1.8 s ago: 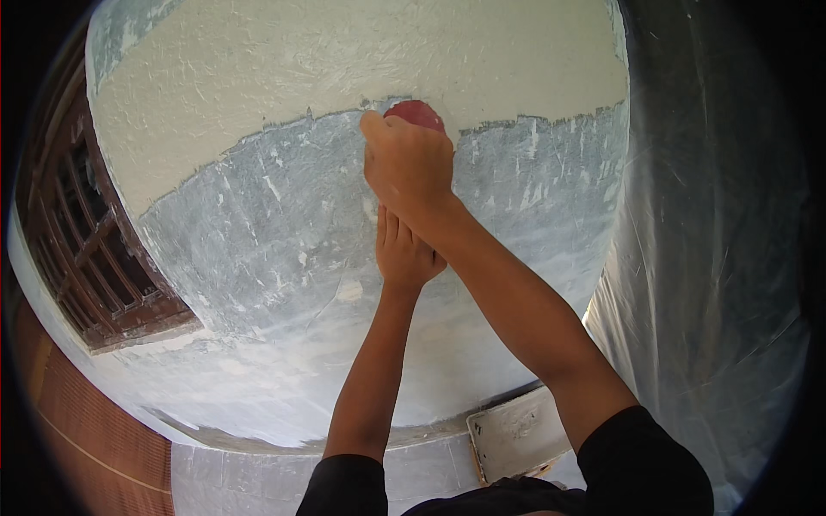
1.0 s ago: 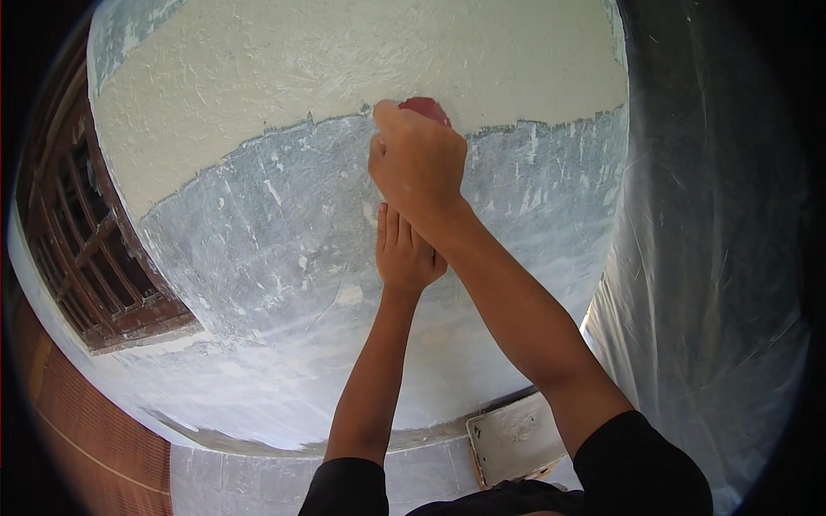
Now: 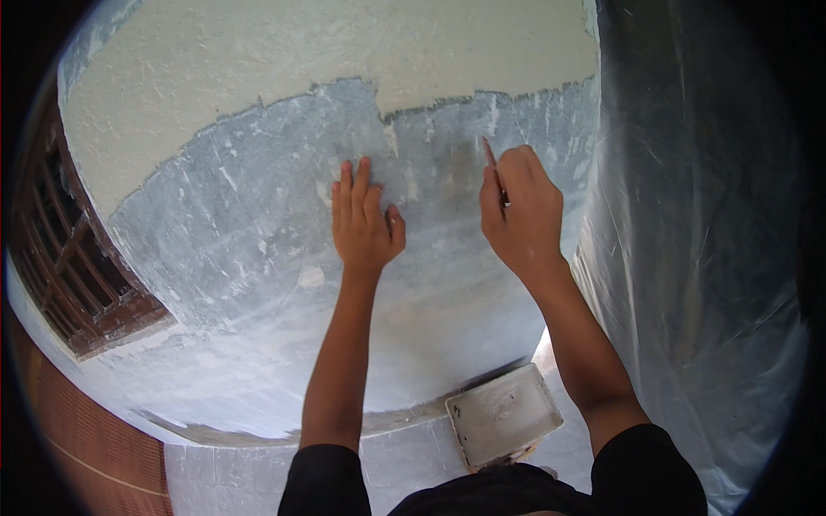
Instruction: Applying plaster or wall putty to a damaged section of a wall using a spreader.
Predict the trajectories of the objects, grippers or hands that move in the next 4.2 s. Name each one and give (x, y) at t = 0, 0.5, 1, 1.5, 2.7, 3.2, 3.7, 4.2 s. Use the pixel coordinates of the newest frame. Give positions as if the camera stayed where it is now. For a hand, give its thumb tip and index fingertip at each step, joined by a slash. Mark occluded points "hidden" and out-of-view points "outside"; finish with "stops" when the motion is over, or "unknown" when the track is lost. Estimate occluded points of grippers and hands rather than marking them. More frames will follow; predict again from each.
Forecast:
red plastic putty spreader: (493, 165) (546, 285) (545, 382) (525, 399) (502, 394) (502, 395) (503, 400) (512, 400)
left hand: (387, 205)/(378, 182) (493, 347)/(498, 335) (512, 427)/(513, 422) (504, 444)/(502, 440) (493, 438)/(494, 430) (493, 442)/(492, 437) (487, 441)/(487, 433) (477, 425)/(475, 414)
right hand: (490, 176)/(492, 168) (557, 273)/(566, 282) (550, 374)/(556, 364) (530, 396)/(530, 390) (510, 388)/(500, 394) (509, 390)/(500, 393) (506, 393)/(500, 391) (518, 392)/(513, 390)

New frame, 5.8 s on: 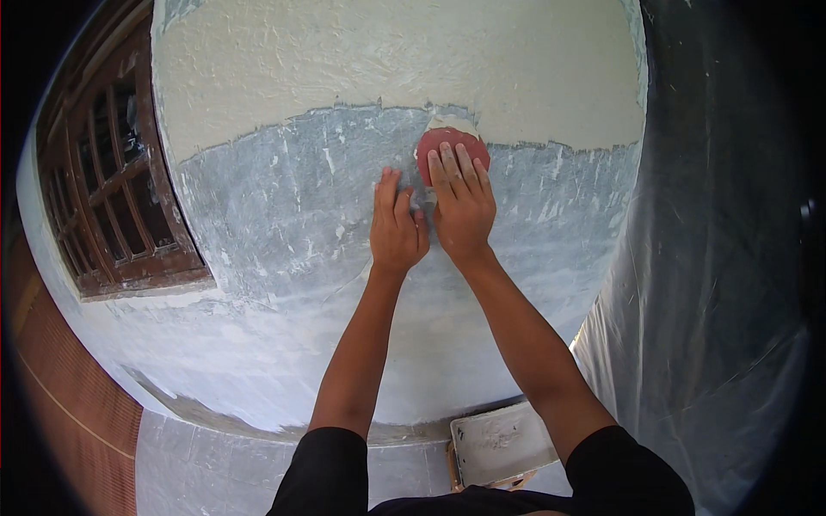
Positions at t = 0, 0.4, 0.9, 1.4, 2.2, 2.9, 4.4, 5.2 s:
red plastic putty spreader: (452, 152) (451, 162) (491, 139) (504, 107) (504, 107) (522, 94) (516, 69) (465, 97)
left hand: (418, 210)/(411, 185) (419, 215)/(406, 192) (424, 219)/(410, 199) (425, 218)/(413, 200) stops
right hand: (438, 186)/(434, 154) (428, 197)/(433, 165) (510, 139)/(511, 119) (516, 94)/(519, 74) (519, 88)/(519, 69) (527, 80)/(524, 61) (517, 55)/(507, 36) (477, 75)/(467, 57)

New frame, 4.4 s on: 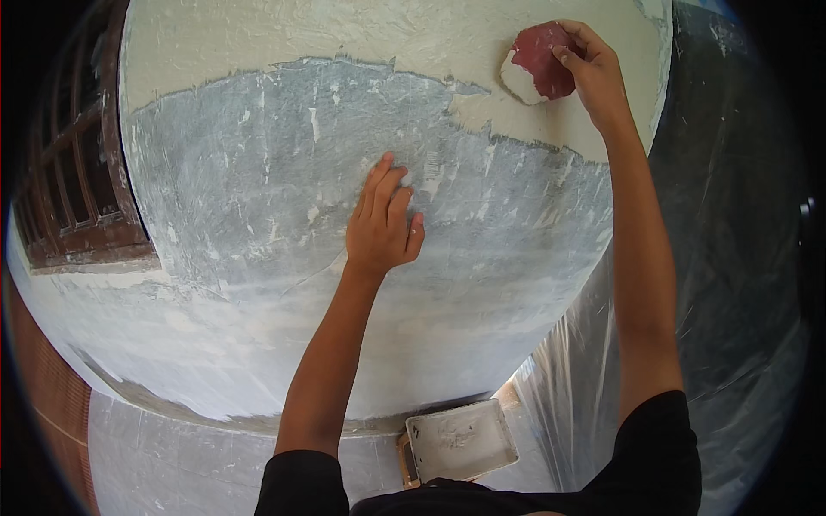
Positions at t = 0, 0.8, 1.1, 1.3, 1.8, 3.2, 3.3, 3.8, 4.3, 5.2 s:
red plastic putty spreader: (541, 63) (479, 80) (490, 83) (526, 77) (536, 78) (522, 61) (515, 66) (507, 52) (500, 51) (494, 43)
right hand: (546, 49)/(540, 28) (499, 59)/(492, 38) (505, 67)/(495, 44) (542, 62)/(539, 42) (548, 63)/(543, 44) (534, 44)/(528, 23) (528, 48)/(520, 27) (515, 38)/(506, 18) (508, 32)/(496, 13) (501, 29)/(486, 10)

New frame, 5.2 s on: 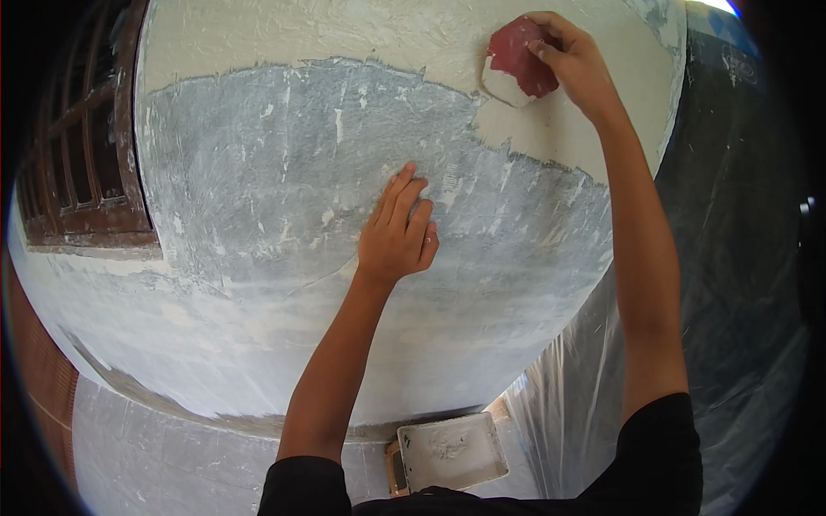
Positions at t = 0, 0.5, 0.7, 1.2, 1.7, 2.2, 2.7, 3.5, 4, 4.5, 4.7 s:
red plastic putty spreader: (521, 62) (586, 74) (556, 115) (568, 88) (563, 100) (550, 105) (555, 84) (578, 144) (518, 352) (491, 443) (483, 445)
left hand: (426, 220)/(427, 205) (424, 219)/(426, 203) (420, 219)/(423, 204) (420, 219)/(422, 202) (417, 219)/(419, 203) (415, 218)/(417, 201) (418, 219)/(420, 203) (429, 254)/(433, 240) (471, 427)/(480, 414) (443, 480)/(446, 468) (442, 479)/(444, 465)
right hand: (530, 49)/(517, 29) (617, 72)/(617, 50) (573, 103)/(569, 83) (584, 73)/(584, 55) (576, 85)/(570, 66) (559, 88)/(552, 66) (569, 68)/(563, 46) (601, 141)/(599, 126) (533, 349)/(528, 346) (497, 439)/(496, 440) (487, 442)/(488, 443)

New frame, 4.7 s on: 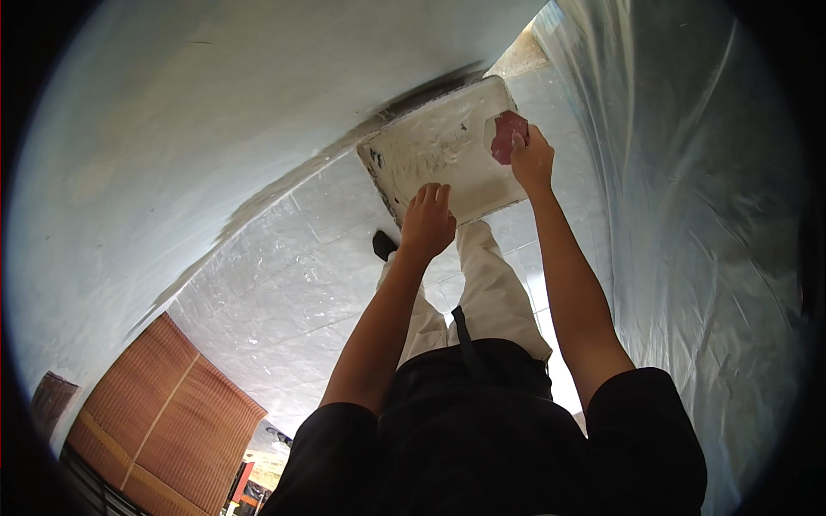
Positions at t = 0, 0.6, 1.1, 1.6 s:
red plastic putty spreader: (507, 137) (495, 123) (490, 122) (485, 123)
left hand: (447, 213)/(447, 187) (449, 200)/(447, 174) (449, 203)/(446, 177) (433, 203)/(427, 176)
right hand: (513, 134)/(517, 132) (496, 118)/(501, 119) (491, 118)/(498, 119) (494, 114)/(493, 112)

